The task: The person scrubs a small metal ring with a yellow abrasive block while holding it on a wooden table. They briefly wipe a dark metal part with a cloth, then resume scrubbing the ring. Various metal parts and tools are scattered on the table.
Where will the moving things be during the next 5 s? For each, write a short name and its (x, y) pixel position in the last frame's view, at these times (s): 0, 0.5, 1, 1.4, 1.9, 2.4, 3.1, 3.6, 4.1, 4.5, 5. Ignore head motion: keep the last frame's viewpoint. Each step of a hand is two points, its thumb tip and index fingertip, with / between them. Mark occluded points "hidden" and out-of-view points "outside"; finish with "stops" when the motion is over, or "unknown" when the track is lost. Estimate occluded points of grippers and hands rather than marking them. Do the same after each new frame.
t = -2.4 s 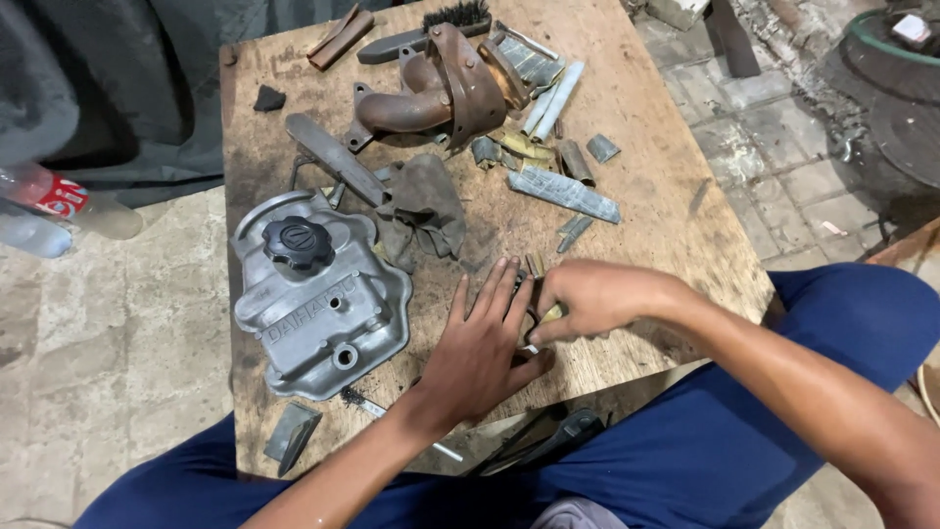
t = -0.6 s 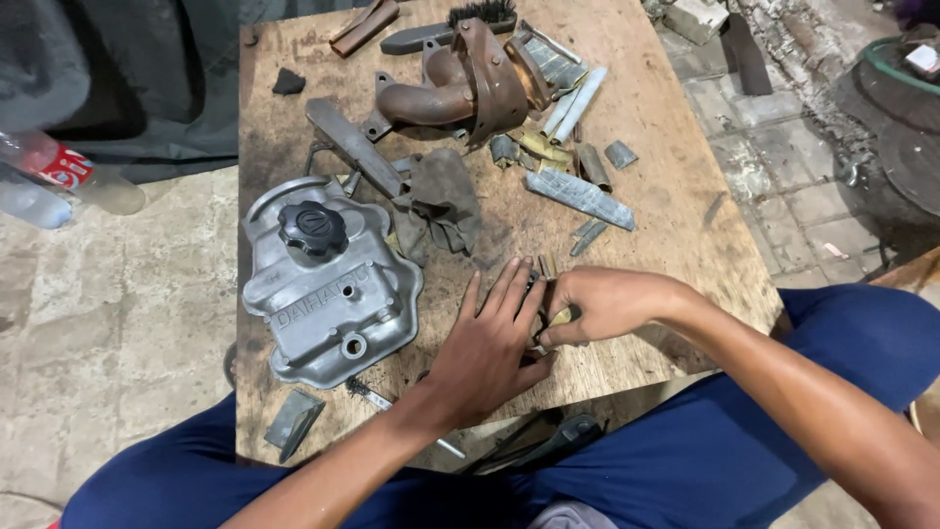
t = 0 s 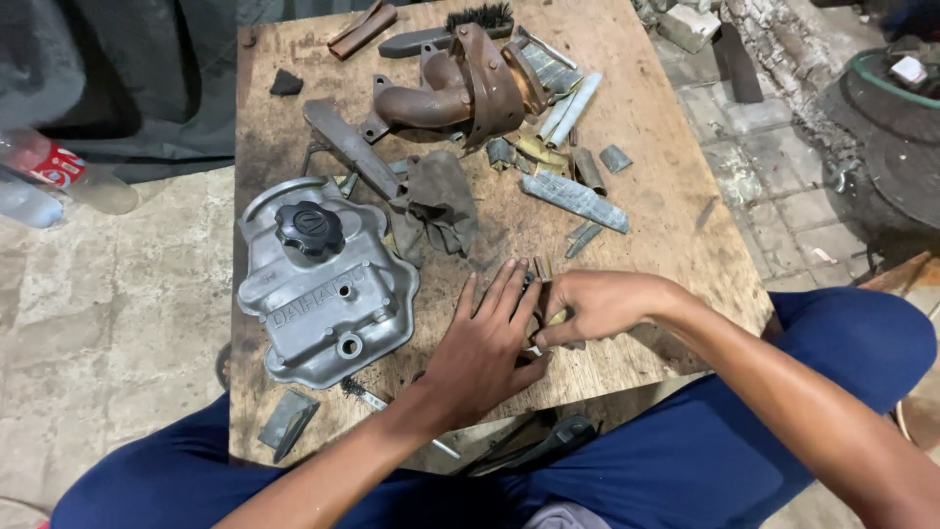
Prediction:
folded yellow sandpaper: (557, 317) (568, 301) (563, 310) (556, 325) (563, 306) (567, 304) (565, 302) (550, 313) (561, 297) (554, 308) (555, 298)
right hand: (545, 339)/(545, 344) (557, 323)/(558, 326) (553, 327)/(551, 334) (549, 347)/(544, 355) (554, 324)/(550, 329) (558, 325)/(553, 330) (553, 322)/(554, 326) (542, 325)/(549, 332) (557, 325)/(557, 317) (544, 327)/(543, 315) (552, 323)/(546, 314)

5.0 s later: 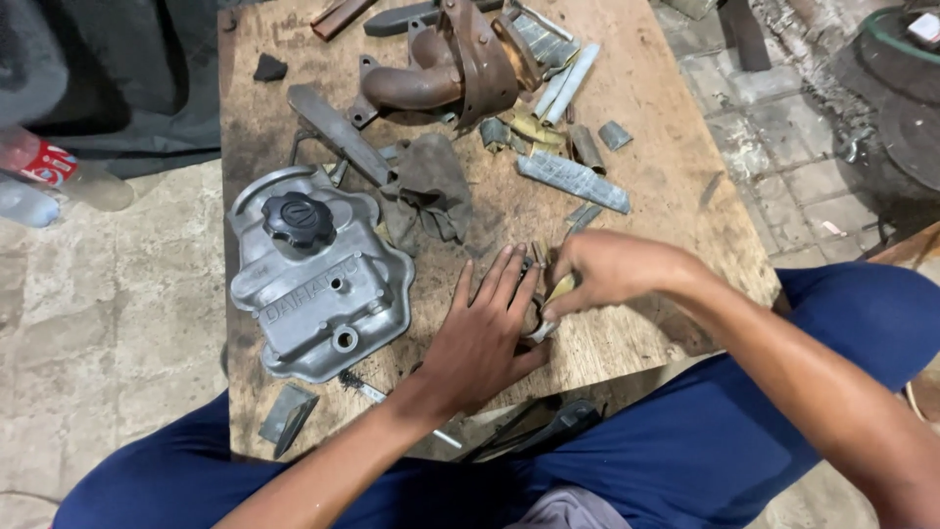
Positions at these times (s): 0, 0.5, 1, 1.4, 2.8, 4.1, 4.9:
folded yellow sandpaper: (561, 287) (563, 288) (562, 289) (560, 303) (606, 285) (574, 290) (610, 312)
right hand: (558, 312)/(552, 303) (558, 313)/(552, 301) (550, 322)/(547, 304) (557, 342)/(548, 320) (592, 301)/(576, 301) (567, 300)/(553, 296) (586, 327)/(575, 335)

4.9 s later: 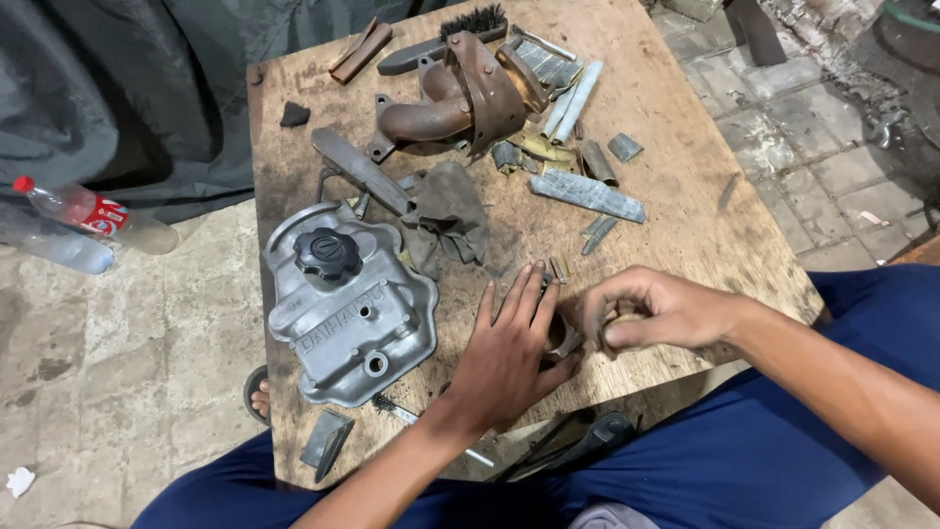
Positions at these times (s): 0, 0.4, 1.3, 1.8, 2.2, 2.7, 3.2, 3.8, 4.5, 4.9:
folded yellow sandpaper: (623, 322) (602, 303) (588, 309) (585, 305) stops
right hand: (599, 339)/(590, 346) (591, 320)/(575, 305) (586, 322)/(567, 312) (575, 328)/(568, 325) (568, 324)/(567, 323) (568, 322)/(566, 319) (577, 328)/(569, 324) (567, 324)/(560, 320) (575, 327)/(574, 324) (576, 323)/(574, 322)

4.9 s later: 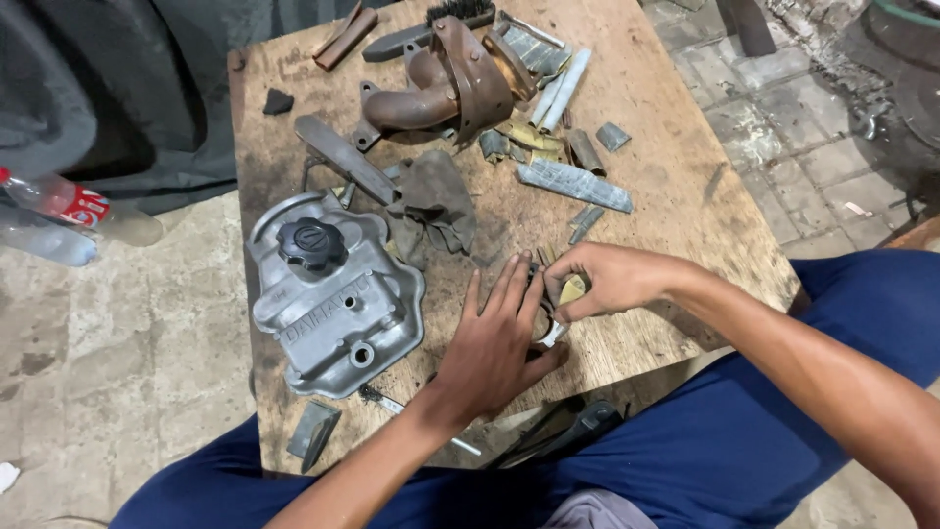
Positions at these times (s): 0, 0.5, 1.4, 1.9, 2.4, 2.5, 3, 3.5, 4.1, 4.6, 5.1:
folded yellow sandpaper: (571, 289) (573, 291) (575, 292) (574, 289) (569, 291) (571, 292) (598, 276) (578, 300) (580, 303) (583, 314) (582, 313)
left hand: (570, 343)/(541, 271) (565, 342)/(540, 271) (568, 345)/(543, 272) (565, 348)/(540, 273) (568, 346)/(540, 273) (566, 346)/(541, 272) (567, 345)/(542, 272) (565, 345)/(541, 272) (562, 347)/(543, 272) (555, 342)/(538, 272) (551, 342)/(537, 272)
right hand: (561, 313)/(560, 312) (563, 312)/(559, 309) (563, 315)/(560, 307) (564, 310)/(560, 305) (550, 311)/(550, 311) (558, 319)/(555, 316) (571, 294)/(565, 290) (568, 309)/(559, 287) (566, 313)/(557, 305) (568, 320)/(565, 318) (572, 320)/(561, 320)

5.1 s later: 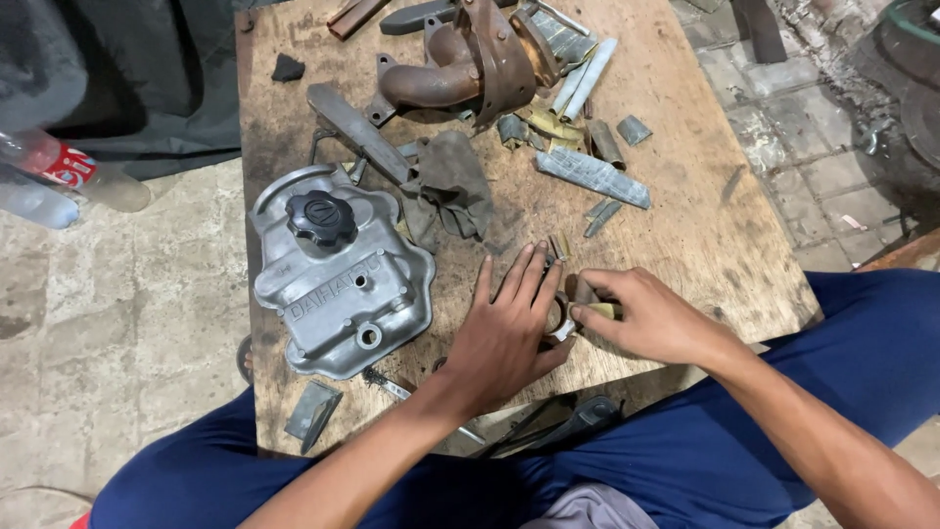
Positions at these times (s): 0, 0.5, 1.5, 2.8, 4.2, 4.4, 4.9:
folded yellow sandpaper: (599, 310) (594, 307) (593, 302) (590, 304) (607, 286) (598, 298) (593, 298)
left hand: (565, 337)/(555, 265) (564, 337)/(554, 265) (571, 336)/(558, 266) (580, 341)/(560, 270) stops

